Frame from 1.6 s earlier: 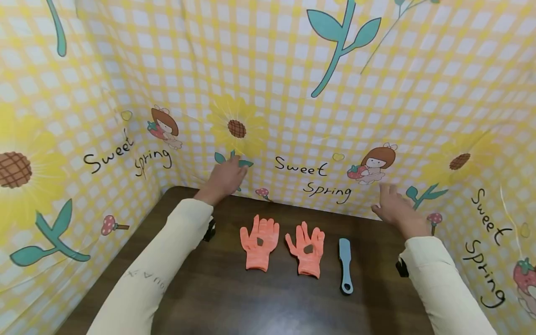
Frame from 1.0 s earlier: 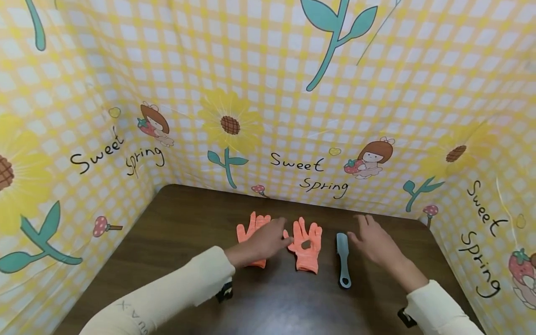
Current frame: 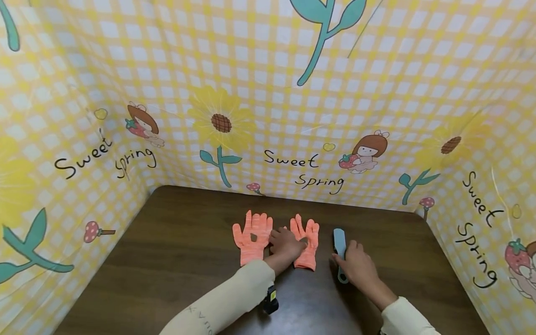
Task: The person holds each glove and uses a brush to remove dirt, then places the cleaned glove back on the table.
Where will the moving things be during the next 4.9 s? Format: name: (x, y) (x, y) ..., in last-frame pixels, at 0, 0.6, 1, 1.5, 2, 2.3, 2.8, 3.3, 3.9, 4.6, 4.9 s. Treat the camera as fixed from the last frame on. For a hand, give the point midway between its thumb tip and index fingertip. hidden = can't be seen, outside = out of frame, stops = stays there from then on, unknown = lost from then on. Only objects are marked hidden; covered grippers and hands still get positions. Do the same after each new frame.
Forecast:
orange knit glove: (307, 244) (307, 244) (311, 245) (312, 246) (313, 246) (314, 247) (314, 246) (309, 233) (325, 232) (329, 239) (327, 239)
light blue brush: (340, 253) (342, 252) (343, 252) (344, 250) (344, 249) (343, 250) (345, 251) (349, 246) (349, 243) (347, 244) (345, 246)
left hand: (285, 236) (291, 239) (294, 241) (295, 245) (300, 241) (299, 244) (298, 245) (300, 231) (319, 230) stops

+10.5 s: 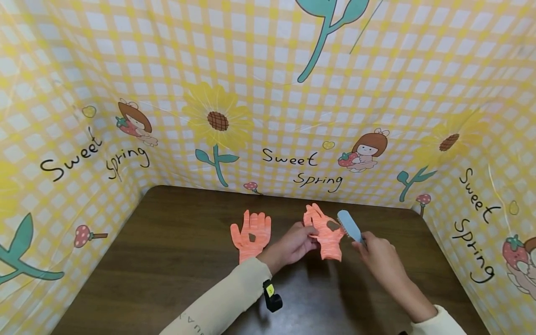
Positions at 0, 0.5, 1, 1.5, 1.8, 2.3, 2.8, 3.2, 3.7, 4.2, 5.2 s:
light blue brush: (357, 236) (343, 241) (351, 239) (352, 237) (343, 242) (347, 241) (351, 240) (355, 240) (360, 236) (338, 240) (351, 236)
right hand: (345, 240) (334, 245) (341, 242) (342, 240) (332, 246) (337, 244) (340, 243) (345, 243) (350, 240) (329, 245) (342, 239)

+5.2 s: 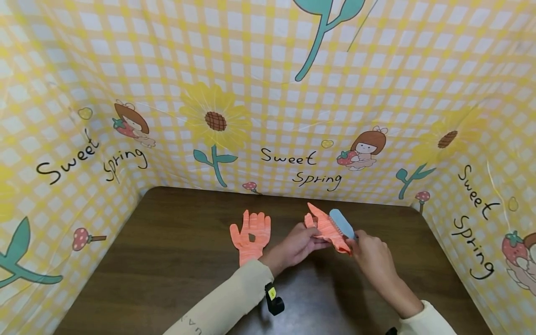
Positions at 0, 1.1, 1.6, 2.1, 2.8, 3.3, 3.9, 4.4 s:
light blue brush: (351, 234) (340, 235) (345, 235) (354, 229) (340, 237) (344, 237) (345, 234) (337, 236)
right hand: (342, 237) (330, 241) (335, 242) (342, 236) (329, 241) (333, 241) (333, 237) (324, 238)

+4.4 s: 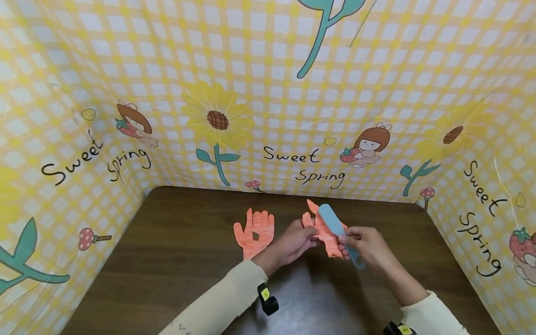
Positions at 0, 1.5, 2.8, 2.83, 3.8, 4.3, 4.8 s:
light blue brush: (341, 234) (346, 227) (352, 226) (354, 226) (347, 230) (355, 228) (343, 229)
right hand: (328, 236) (334, 233) (342, 232) (343, 231) (334, 234) (343, 231) (333, 235)

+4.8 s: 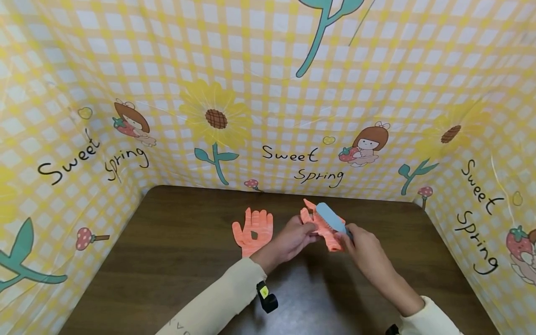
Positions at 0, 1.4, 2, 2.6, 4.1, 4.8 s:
orange knit glove: (322, 227) (324, 229) (322, 227) (317, 220) (316, 218) (322, 222)
light blue brush: (342, 228) (339, 213) (333, 214) (339, 211) (343, 212) (352, 226)
right hand: (332, 234) (326, 218) (319, 219) (322, 213) (326, 211) (336, 230)

